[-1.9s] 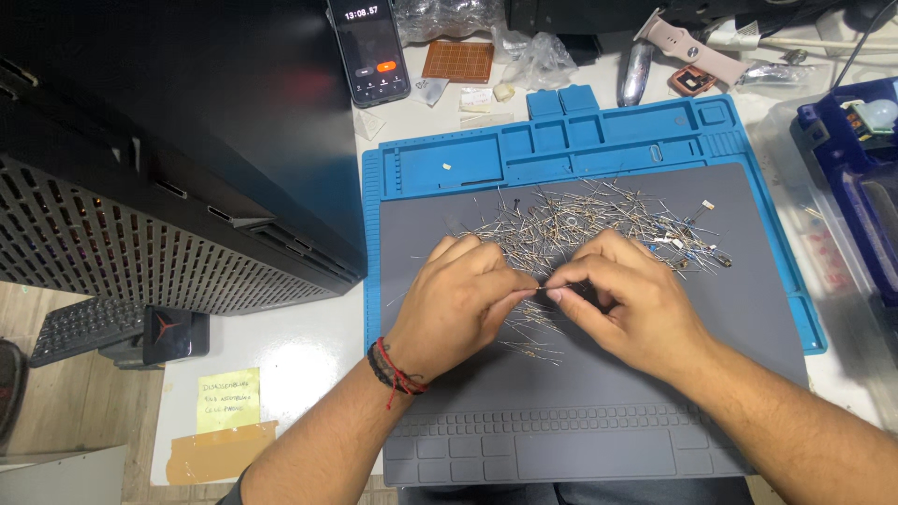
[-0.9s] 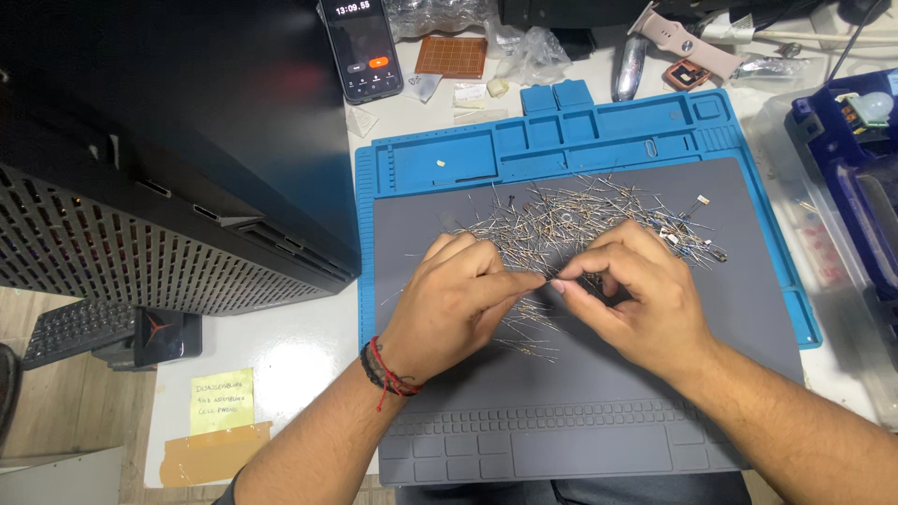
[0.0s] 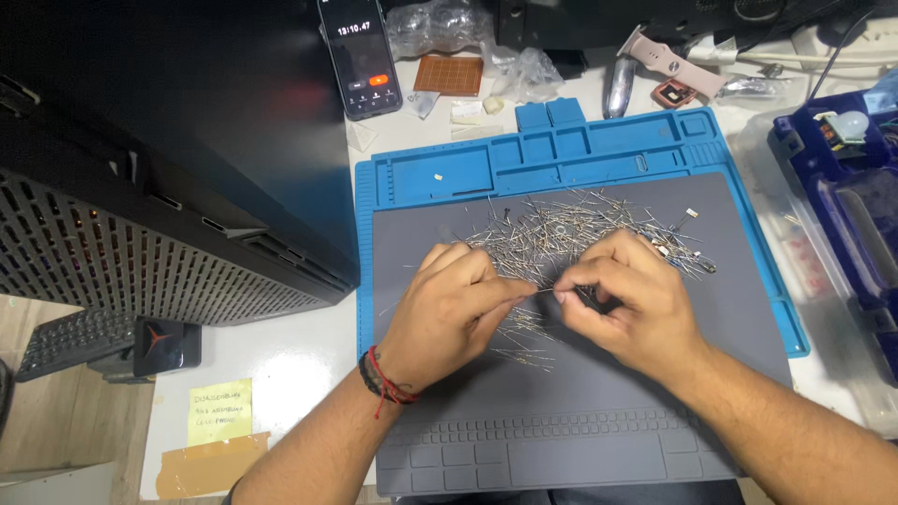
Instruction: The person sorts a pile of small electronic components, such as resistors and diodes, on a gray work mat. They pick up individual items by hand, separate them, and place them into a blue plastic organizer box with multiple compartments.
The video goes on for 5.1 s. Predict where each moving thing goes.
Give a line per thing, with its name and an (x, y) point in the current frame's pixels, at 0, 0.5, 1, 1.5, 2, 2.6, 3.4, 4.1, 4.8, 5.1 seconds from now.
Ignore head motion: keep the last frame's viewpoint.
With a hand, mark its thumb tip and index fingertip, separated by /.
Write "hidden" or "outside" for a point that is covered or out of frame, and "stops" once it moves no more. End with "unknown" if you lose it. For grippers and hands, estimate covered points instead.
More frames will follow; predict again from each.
thin wire-lead resistor: (544, 290) (531, 276) (534, 296) (540, 303) (526, 310) (515, 305) (515, 305) hidden hidden hidden
small wire-lead diode: hidden hidden hidden hidden hidden hidden hidden (532, 277) (543, 293) (542, 288)
left hand: (518, 294)/(531, 291) (513, 287)/(522, 278) (520, 297)/(526, 291) (536, 307)/(535, 300) (519, 314)/(517, 310) (511, 298)/(501, 300) (484, 286)/(487, 285) (519, 287)/(520, 281) (533, 295)/(541, 289) (530, 290)/(539, 292)
right hand: (551, 290)/(559, 286) (554, 289)/(554, 262) (542, 301)/(543, 293) (547, 304)/(545, 287) (574, 273)/(572, 253) (558, 276)/(556, 257) (552, 284)/(548, 268) (555, 283)/(553, 265) (551, 288)/(549, 282) (549, 290)/(549, 286)

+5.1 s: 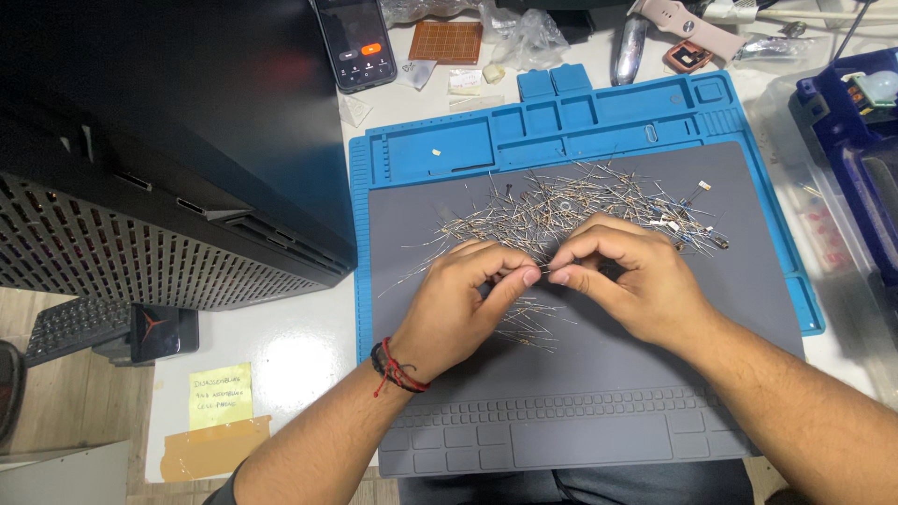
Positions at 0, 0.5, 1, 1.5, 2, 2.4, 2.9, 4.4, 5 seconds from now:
small wire-lead diode: (544, 268) (543, 268) (793, 193) outside hidden hidden hidden hidden hidden
small wire-lead diode: hidden hidden hidden hidden hidden (543, 273) (551, 280) (594, 260) hidden
left hand: (532, 270)/(541, 272) (527, 268)/(537, 268) (514, 254)/(515, 258) (524, 260)/(523, 267) (533, 271)/(536, 276) (537, 275)/(547, 274) (548, 289)/(559, 280) (550, 300)/(561, 289) (545, 296)/(558, 286)
right hand: (552, 270)/(552, 265) (552, 274)/(552, 265) (819, 188)/(820, 196) outside unknown

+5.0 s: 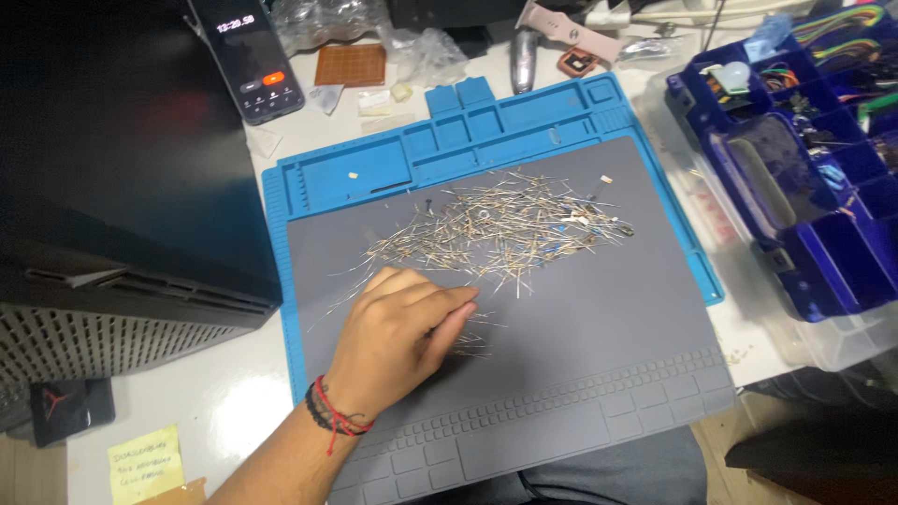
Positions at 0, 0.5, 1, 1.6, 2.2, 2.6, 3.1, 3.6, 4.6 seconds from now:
left hand: (464, 311)/(476, 299) (462, 302)/(467, 288) (425, 281)/(430, 268) (427, 281)/(429, 269) (417, 276)/(422, 258) (426, 299)/(435, 272) (429, 286)/(432, 283) (430, 289)/(434, 287) (446, 299)/(448, 289)

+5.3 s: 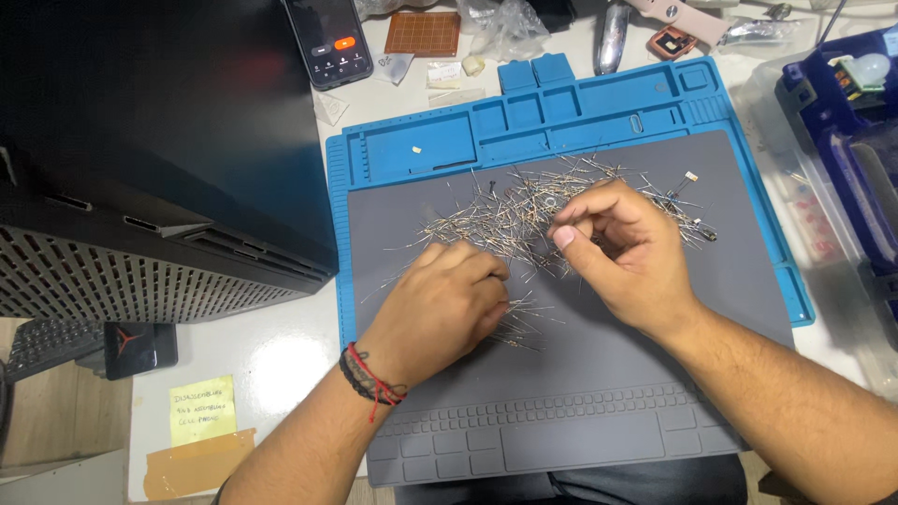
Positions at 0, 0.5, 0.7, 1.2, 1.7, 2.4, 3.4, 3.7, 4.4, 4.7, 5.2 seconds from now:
small wire-lead diode: hidden (502, 283) (503, 281) (507, 272) (521, 263) (517, 273) (515, 264) (515, 263) (538, 235) (739, 209) hidden
left hand: (501, 310)/(493, 304) (490, 278)/(477, 279) (490, 277)/(474, 282) (491, 280)/(485, 275) (503, 300)/(492, 267) (502, 280)/(502, 281) (499, 276)/(493, 274) (495, 273)/(489, 275) (491, 262)/(487, 266) (503, 261)/(493, 264) (505, 265)/(500, 267)
right hand: (559, 230)/(561, 218) (541, 242)/(537, 225) (523, 280)/(521, 269) (524, 268)/(522, 262) (537, 256)/(535, 251) (529, 269)/(525, 265) (534, 250)/(531, 245) (534, 248)/(532, 244) (546, 239)/(547, 220) (760, 196)/(758, 207) outside

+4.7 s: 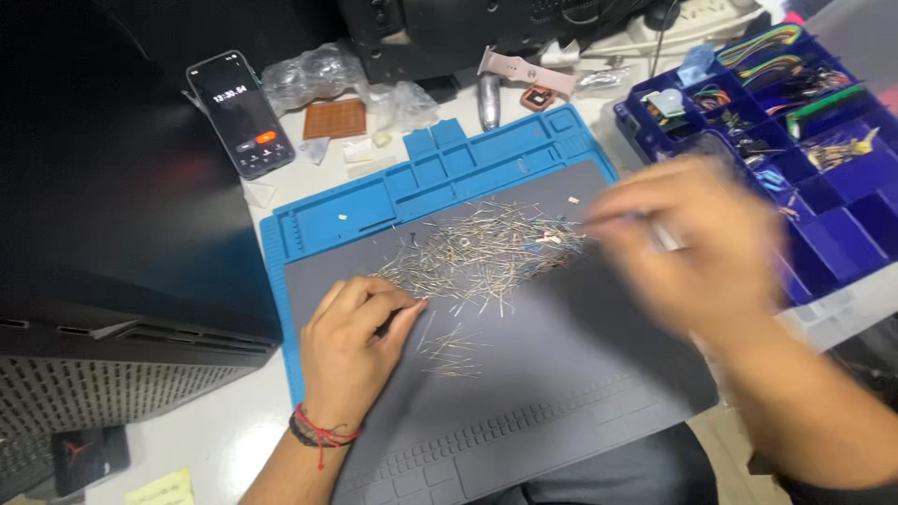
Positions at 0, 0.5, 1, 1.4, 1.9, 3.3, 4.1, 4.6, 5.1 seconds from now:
thin wire-lead resistor: hidden hidden hidden (432, 302) (437, 307) (435, 327) hidden hidden hidden
left hand: (423, 301)/(414, 306) (425, 304)/(422, 307) (424, 303)/(423, 302) (424, 306)/(423, 306) (428, 311)/(432, 308) (430, 338)/(418, 337) (374, 304)/(390, 306) (404, 329)/(417, 322) (426, 334)/(412, 348)
right hand: (594, 212)/(595, 220) (889, 134)/(870, 117) (714, 257)/(695, 222) (447, 307)/(439, 263) (445, 304)/(442, 296) (475, 261)/(470, 249) (426, 337)/(417, 333) (536, 265)/(497, 172) (487, 244)/(476, 222)

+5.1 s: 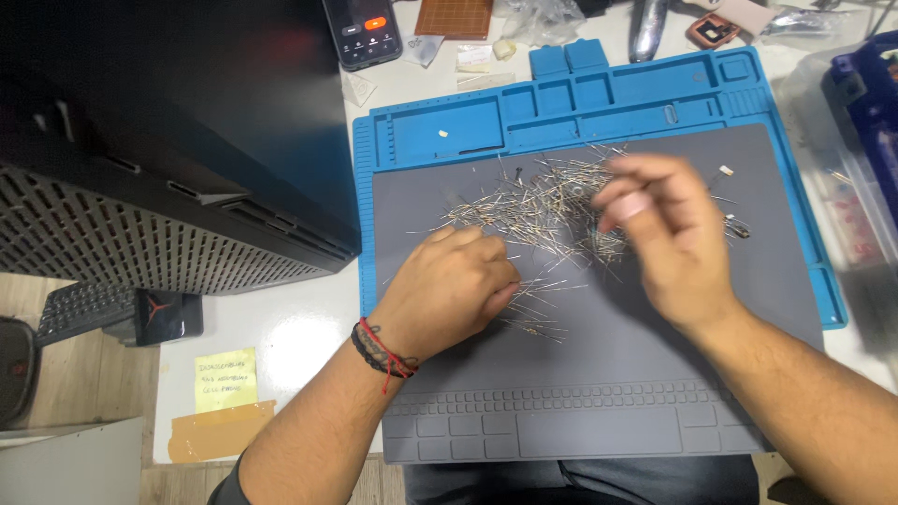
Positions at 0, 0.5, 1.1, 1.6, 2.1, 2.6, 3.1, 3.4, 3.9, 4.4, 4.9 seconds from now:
small bunch of resistors: (532, 304) (530, 302) (523, 296) (527, 296) (530, 294) (541, 286) (549, 282) (556, 277) (563, 280) stops
left hand: (516, 283)/(495, 293) (517, 304)/(497, 294) (497, 277)/(482, 292) (506, 289)/(495, 294) (510, 284)/(489, 298) (526, 284)/(509, 286) (545, 283)/(529, 282) (549, 282)/(529, 277) (549, 282)/(529, 275) (545, 285)/(540, 280) (540, 282)/(537, 279)
right hand: (624, 199)/(615, 170) (543, 301)/(536, 279) (548, 312)/(548, 297) (549, 297)/(564, 299) (558, 293)/(575, 304) (553, 295)/(561, 279) (555, 280)/(565, 275) (559, 279)/(573, 275) (566, 280)/(580, 277) (570, 287)/(576, 276) (574, 285)/(578, 277)

